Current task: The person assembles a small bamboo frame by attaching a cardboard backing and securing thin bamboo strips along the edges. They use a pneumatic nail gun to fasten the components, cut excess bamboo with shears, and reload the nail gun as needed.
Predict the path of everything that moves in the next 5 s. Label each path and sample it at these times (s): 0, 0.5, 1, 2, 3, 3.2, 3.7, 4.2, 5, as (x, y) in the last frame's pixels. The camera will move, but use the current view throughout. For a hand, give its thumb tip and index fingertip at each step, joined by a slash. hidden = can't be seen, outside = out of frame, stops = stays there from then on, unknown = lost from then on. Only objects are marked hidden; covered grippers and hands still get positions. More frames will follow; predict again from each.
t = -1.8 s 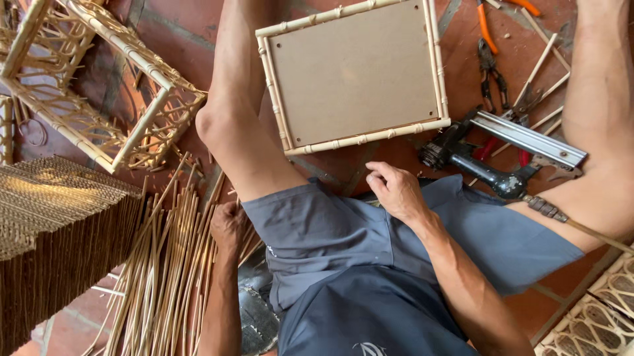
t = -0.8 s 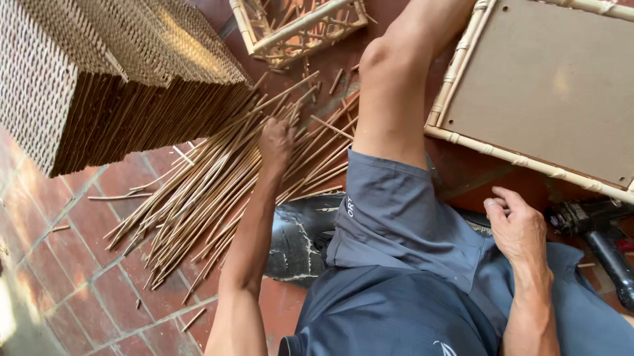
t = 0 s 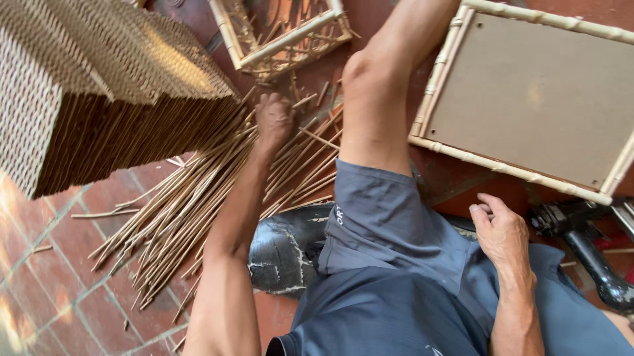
bunch of long thin bamboo strips: hidden (403, 208) (418, 211) hidden (318, 160) (407, 221) (434, 190) (462, 199) (435, 194)
left hand: (291, 106)/(292, 106) (426, 199)/(429, 197) (412, 215)/(422, 201) (300, 177)/(296, 169) (323, 176)/(326, 176) (400, 227)/(410, 220) (433, 197)/(439, 184) (463, 198)/(475, 187) (468, 197)/(472, 188)
right hand: (475, 207)/(482, 194) (458, 195)/(483, 171) (583, 223)/(576, 210) (576, 162)/(566, 158) (592, 166)/(609, 145) (586, 202)/(594, 172) (472, 203)/(491, 188) (561, 196)/(573, 201) (562, 199)/(578, 194)

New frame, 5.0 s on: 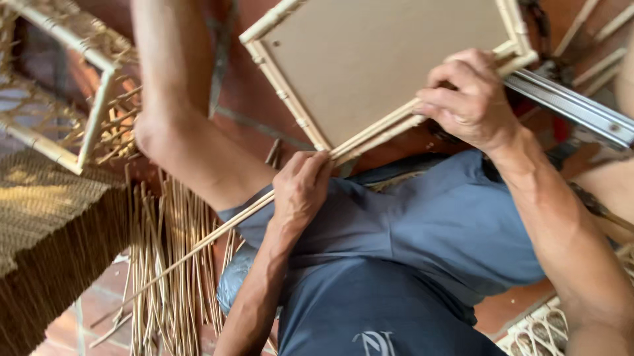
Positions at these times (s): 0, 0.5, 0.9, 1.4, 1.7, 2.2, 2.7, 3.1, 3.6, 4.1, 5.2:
bamboo frame box with cardboard backing: (386, 54) (386, 54) (386, 54) (386, 54) (386, 54) (385, 56) (376, 71) (381, 71) (366, 81) (366, 80) (372, 74)
black pneumatic nail gun: (565, 124) (565, 124) (565, 124) (565, 124) (565, 124) (565, 124) (565, 124) (565, 124) (565, 124) (537, 138) (581, 122)
bunch of long thin bamboo strips: (297, 180) (299, 177) (301, 179) (171, 164) hidden hidden hidden hidden hidden hidden hidden
short bamboo strip: (577, 27) (577, 27) (577, 27) (577, 27) outside (466, 23) outside outside outside outside outside
left hand: (330, 162)/(326, 153) (332, 160)/(325, 155) (331, 162)/(327, 161) (178, 147)/(177, 154) (194, 150)/(185, 150) (352, 1)/outside (302, 79)/(271, 62) outside outside outside outside
right hand: (413, 110)/(419, 99) (415, 111)/(428, 104) (415, 114)/(421, 108) (593, 17)/(608, 20) outside (486, 54)/(493, 42) outside outside (511, 104)/(520, 86) (486, 153)/(505, 115) (443, 16)/(434, 32)

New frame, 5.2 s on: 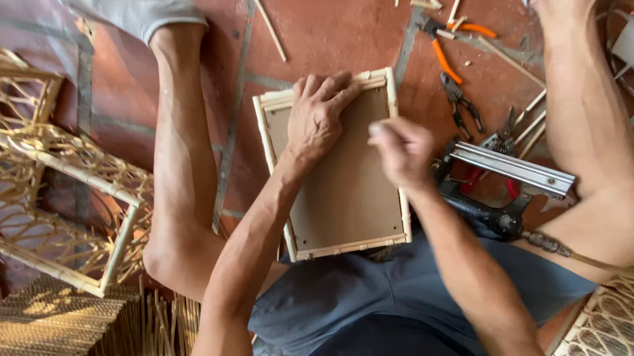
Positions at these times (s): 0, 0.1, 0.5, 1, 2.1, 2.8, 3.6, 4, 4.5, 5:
bamboo frame box with cardboard backing: (335, 166) (333, 166) (335, 163) (338, 159) (341, 160) (339, 159) (349, 156) stops
black pneumatic nail gun: (490, 193) (490, 193) (493, 192) (416, 139) (403, 137) (378, 137) (348, 139) (322, 146) (311, 147) (441, 183)
short bamboo strip: (325, 96) (326, 96) (325, 95) (324, 90) (326, 90) (320, 87) (329, 83) stops
left hand: (341, 101)/(358, 82) (340, 99)/(357, 84) (335, 97)/(359, 83) (342, 94)/(358, 77) (332, 89)/(340, 57) (304, 84)/(282, 40) (274, 88)/(266, 76) (270, 89)/(266, 74) (265, 89)/(265, 75) (256, 94)/(256, 77)
right hand: (375, 126)/(372, 135) (424, 142)/(428, 139) (468, 209)/(485, 168) (422, 162)/(419, 129) (407, 163)/(413, 139) (392, 159)/(388, 133) (372, 155)/(366, 140) (349, 154)/(343, 144) (340, 154)/(335, 148) (444, 206)/(444, 163)

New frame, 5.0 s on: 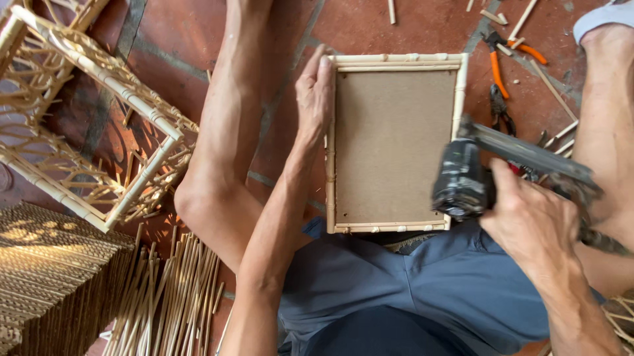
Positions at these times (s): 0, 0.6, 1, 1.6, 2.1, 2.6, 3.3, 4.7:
bamboo frame box with cardboard backing: (393, 143) (395, 147) (394, 144) (394, 145) (392, 149) (380, 115) (415, 134) (386, 151)
black pneumatic nail gun: (500, 178) (507, 201) (467, 134) (466, 131) (518, 208) (507, 209) stops
short bamboo strip: (398, 68) (404, 72) (401, 70) (403, 69) (401, 74) (441, 155) hidden (397, 226)
left hand: (328, 57)/(325, 43) (412, 79)/(404, 60) (405, 69)/(402, 54) (408, 67)/(405, 54) (395, 69)/(389, 58) (309, 84)/(302, 70) (404, 195)/(381, 164) (342, 155)/(329, 134)
right hand: (490, 204)/(499, 162) (512, 219)/(516, 190) (469, 157)/(481, 132) (462, 154)/(475, 135) (515, 216)/(517, 203) (482, 231)/(493, 203) (489, 167)/(466, 169) (473, 86)/(472, 82)

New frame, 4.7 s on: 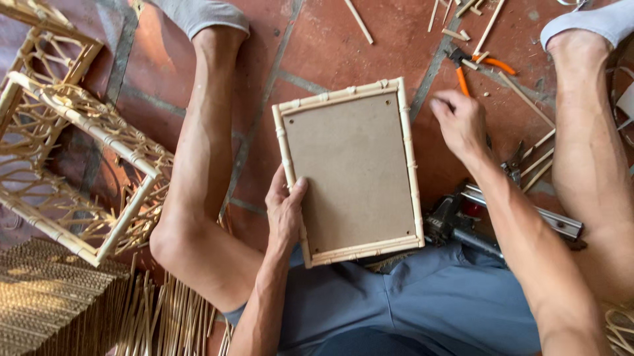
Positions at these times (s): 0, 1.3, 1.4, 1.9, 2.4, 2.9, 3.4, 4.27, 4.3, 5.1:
bamboo frame box with cardboard backing: (349, 173) (365, 161) (366, 160) (354, 176) (355, 175) (356, 174) (360, 172) stops
black pneumatic nail gun: (490, 225) (490, 225) (490, 225) (490, 225) (507, 219) (455, 164) (447, 148) (455, 147) (458, 147) (451, 146)
short bamboo strip: (363, 248) (371, 234) (371, 235) (365, 249) (370, 249) stops
short bamboo strip: (489, 27) (353, 89) (352, 90) (350, 106) stops
left hand: (303, 180)/(292, 158) (360, 99)/(365, 80) (359, 99)/(365, 82) (362, 106)/(371, 98) (359, 111)/(373, 103) stops
right hand: (434, 102)/(434, 97) (392, 84)/(389, 86) (392, 84)/(393, 89) (469, 148)/(473, 138) (476, 240)/(500, 214) (457, 183)/(457, 153) (444, 160)/(448, 147) (439, 165)/(452, 138) (440, 166)/(453, 138) (441, 155)/(448, 139)

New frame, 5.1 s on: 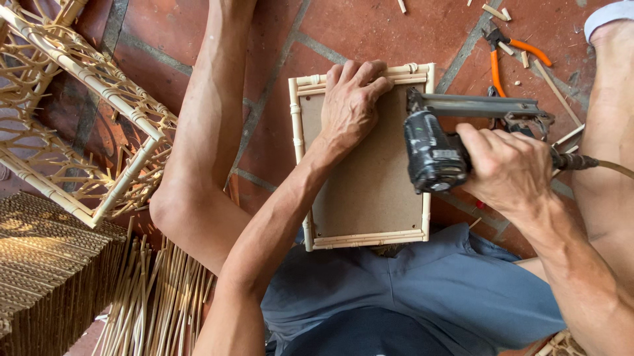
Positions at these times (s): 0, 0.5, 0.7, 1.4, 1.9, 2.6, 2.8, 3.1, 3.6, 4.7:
bamboo frame box with cardboard backing: (364, 156) (366, 156) (366, 156) (370, 153) (372, 153) (372, 156) (375, 154) (372, 160) (371, 159) (388, 121)
black pneumatic nail gun: (464, 140) (448, 139) (435, 135) (408, 137) (380, 136) (361, 141) (407, 157) (522, 194) (506, 200) (516, 200)
short bamboo strip: (362, 86) (364, 84) (365, 83) (370, 77) (369, 78) (372, 81) (373, 79) (369, 85) (372, 92) hidden
left hand: (372, 92)/(389, 84) (370, 78)/(382, 60) (357, 80)/(364, 38) (307, 78)/(311, 79) (301, 77)/(310, 84) (295, 78)/(311, 86) (296, 84)/(308, 86) (282, 108)/(287, 105) (324, 188)/(317, 179) (331, 79)/(329, 73)
right hand: (452, 150)/(463, 133) (446, 153)/(448, 134) (438, 137)/(441, 131) (408, 150)/(409, 140) (382, 142)/(379, 130) (363, 145)/(363, 140) (407, 169)/(405, 150) (502, 214)/(522, 188) (473, 213)/(490, 187) (392, 207)/(390, 192)

